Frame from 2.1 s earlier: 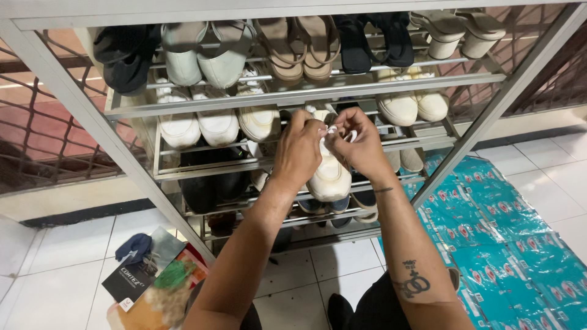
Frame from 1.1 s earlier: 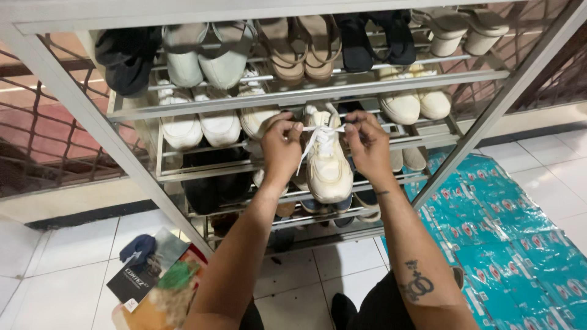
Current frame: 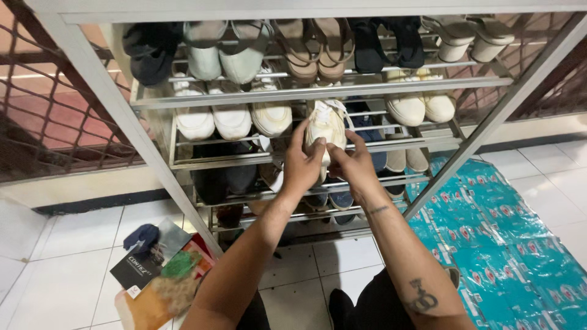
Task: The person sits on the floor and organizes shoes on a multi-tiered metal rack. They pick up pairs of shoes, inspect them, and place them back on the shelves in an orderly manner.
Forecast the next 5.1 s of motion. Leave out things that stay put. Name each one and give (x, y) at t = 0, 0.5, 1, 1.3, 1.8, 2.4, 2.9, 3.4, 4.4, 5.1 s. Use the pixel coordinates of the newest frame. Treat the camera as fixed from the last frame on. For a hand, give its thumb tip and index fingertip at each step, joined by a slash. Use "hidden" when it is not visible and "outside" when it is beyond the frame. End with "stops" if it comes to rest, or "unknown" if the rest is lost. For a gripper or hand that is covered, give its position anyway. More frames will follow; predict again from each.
off-white chunky lace-up sneaker: (327, 133) (312, 108) stops
cream low-top sneaker: (404, 100) (404, 100) (404, 100) (404, 100) (405, 97) (351, 106) stops
cream low-top sneaker: (437, 97) (437, 97) (437, 97) (437, 97) (437, 97) (437, 97) (439, 97) (419, 94) (384, 104) (376, 99)
left hand: (324, 141)/(311, 118) (318, 139)/(310, 111) (293, 137)/(289, 112) (291, 135)/(290, 110) (306, 142)/(296, 114) (320, 141)/(317, 119) (312, 135)/(312, 119) (319, 140)/(314, 119) (343, 147)/(335, 127) (373, 159)/(375, 148)
right hand: (331, 146)/(345, 134) (321, 117)/(325, 107) (317, 120)/(325, 110) (351, 127)/(366, 114) (388, 122)/(415, 102) (342, 130)/(358, 116) (406, 113)/(433, 97) (405, 119)/(426, 102) (371, 131)/(385, 108) (406, 166)/(415, 151)

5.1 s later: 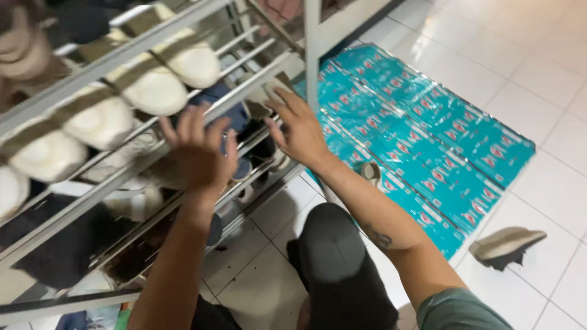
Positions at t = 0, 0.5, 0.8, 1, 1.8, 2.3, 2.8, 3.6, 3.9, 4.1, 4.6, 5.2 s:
white perforated-toe sneaker: (342, 185) (342, 185) (342, 185) (342, 185) (347, 195) (380, 188) (376, 146) (281, 101) (275, 81) (277, 67) (263, 61) (269, 63)
white perforated-toe sneaker: (369, 174) (376, 175) (392, 170) (392, 171) (386, 187) (412, 181) (423, 122) (326, 100) (322, 82) (316, 60) (297, 53) (310, 56)
left hand: (230, 135)/(223, 123) (309, 160)/(310, 151) (336, 179)/(334, 167) (344, 182)/(343, 169) (349, 196)/(343, 190) (375, 186)/(370, 177) (369, 150)/(361, 138) (264, 86)/(257, 74) (261, 54)/(244, 26) (294, 88)/(258, 37) (282, 106)/(289, 67) (296, 104)/(285, 69)
right hand: (270, 123)/(268, 102) (372, 170)/(373, 164) (385, 181)/(387, 176) (387, 181)/(391, 173) (380, 211)/(405, 204) (415, 209)/(424, 206) (440, 168)/(458, 145) (338, 145)/(367, 111) (325, 122)/(352, 88) (323, 106)/(352, 69) (315, 90)/(341, 53) (328, 96)/(356, 65)

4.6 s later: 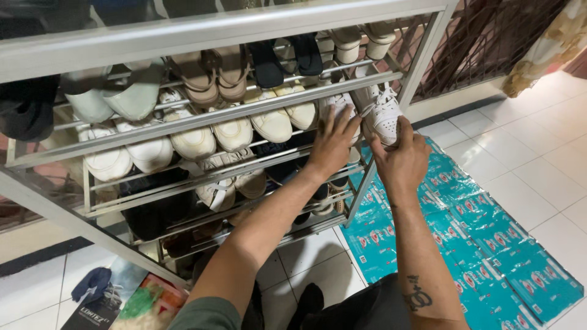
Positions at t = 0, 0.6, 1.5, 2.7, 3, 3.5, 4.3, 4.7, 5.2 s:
white perforated-toe sneaker: (338, 108) (342, 110) (297, 207) (324, 199) (314, 222) (312, 202) (353, 175) (318, 165) (296, 156)
white perforated-toe sneaker: (377, 105) (386, 110) (368, 148) (348, 124) (341, 106) (335, 100) stops
left hand: (342, 144)/(358, 117) (354, 145)/(356, 117) (292, 167)/(283, 137) (337, 182)/(336, 147) (321, 200)/(315, 172) (307, 187)/(296, 169) (303, 210)/(285, 197) (134, 170)/(96, 145) (123, 165)/(97, 142)
right hand: (375, 137)/(403, 117) (384, 144)/(412, 128) (409, 186)/(412, 166) (345, 153)/(370, 133) (344, 132)/(365, 110) (349, 141)/(370, 125) (365, 212)/(365, 190) (338, 200)/(333, 177) (320, 188)/(316, 166)

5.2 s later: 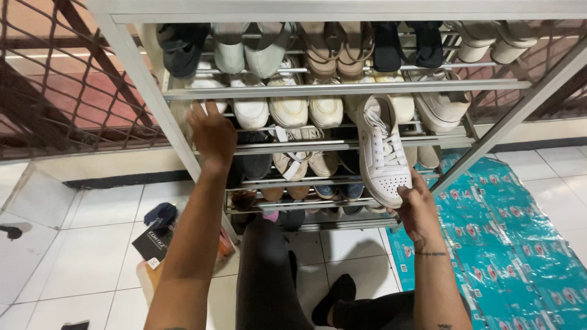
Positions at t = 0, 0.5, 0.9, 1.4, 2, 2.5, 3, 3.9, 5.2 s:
white perforated-toe sneaker: (383, 151) (394, 155) (421, 163) (484, 179) (517, 220) (460, 194) (499, 162) (485, 108) (488, 93)
white perforated-toe sneaker: (438, 104) (438, 104) (438, 104) (458, 105) (446, 114) (451, 111) (451, 111) (447, 104) (456, 95)
left hand: (221, 120)/(209, 94) (217, 106)/(216, 107) (216, 118)/(213, 106) (451, 133)/(461, 104) (447, 132)/(453, 116) (472, 205)/(464, 185) (483, 145)/(492, 159) (451, 124)/(455, 107) (447, 126)/(441, 74)
right hand: (403, 190)/(401, 166) (413, 195)/(411, 172) (438, 209)/(439, 183) (505, 227)/(507, 205) outside (489, 153)/(512, 146) (482, 207)/(543, 195) (484, 132)/(506, 126) (473, 114)/(524, 92)

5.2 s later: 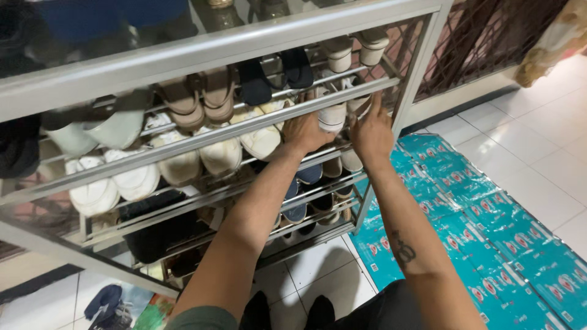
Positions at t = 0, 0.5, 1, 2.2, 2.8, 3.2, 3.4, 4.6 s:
cream low-top sneaker: (258, 134) (258, 134) (258, 134) (257, 135) (277, 175) (300, 224) (298, 228) (294, 164)
cream low-top sneaker: (279, 112) (284, 128) (289, 116) (280, 121) (311, 152) (331, 184) (324, 180) (341, 200)
left hand: (335, 136)/(313, 92) (256, 205)/(250, 208) (239, 198)/(235, 194) (222, 194)/(226, 188) (254, 181)/(243, 167) (274, 191)/(252, 166) (270, 210)/(273, 186) (289, 138)/(275, 134)
right hand: (352, 119)/(381, 90) (288, 143)/(305, 135) (298, 113)/(306, 118) (285, 125)/(280, 128) (334, 183)/(324, 183) (371, 222)/(356, 211) (369, 214)/(355, 206) (368, 169)/(352, 169)

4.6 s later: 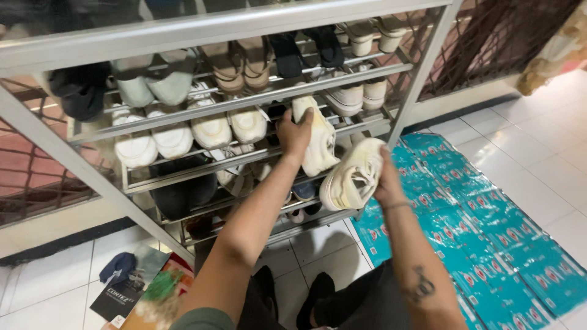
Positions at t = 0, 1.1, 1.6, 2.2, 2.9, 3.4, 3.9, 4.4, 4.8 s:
off-white chunky lace-up sneaker: (247, 119) (247, 119) (247, 119) (247, 119) (248, 119) (249, 117) (253, 146) (256, 185) (236, 201)
cream low-top sneaker: (314, 136) (313, 102) (314, 107) (301, 100) stops
cream low-top sneaker: (354, 174) (352, 175) (340, 172) (289, 143) (282, 113) (276, 106) (270, 110) stops
left hand: (310, 111)/(297, 109) (297, 81)/(296, 85) (305, 82)/(290, 78) (281, 126)/(265, 122) (262, 141)/(249, 115) (256, 141)/(253, 117) (266, 185)/(260, 162) (250, 242)/(248, 220) (179, 220)/(178, 205)
right hand: (381, 147)/(365, 147) (374, 134)/(362, 140) (357, 129)/(353, 137) (311, 146)/(325, 121) (285, 128)/(307, 108) (275, 122)/(283, 108) (275, 125)/(287, 99) (286, 128)/(278, 129) (287, 187)/(266, 169)

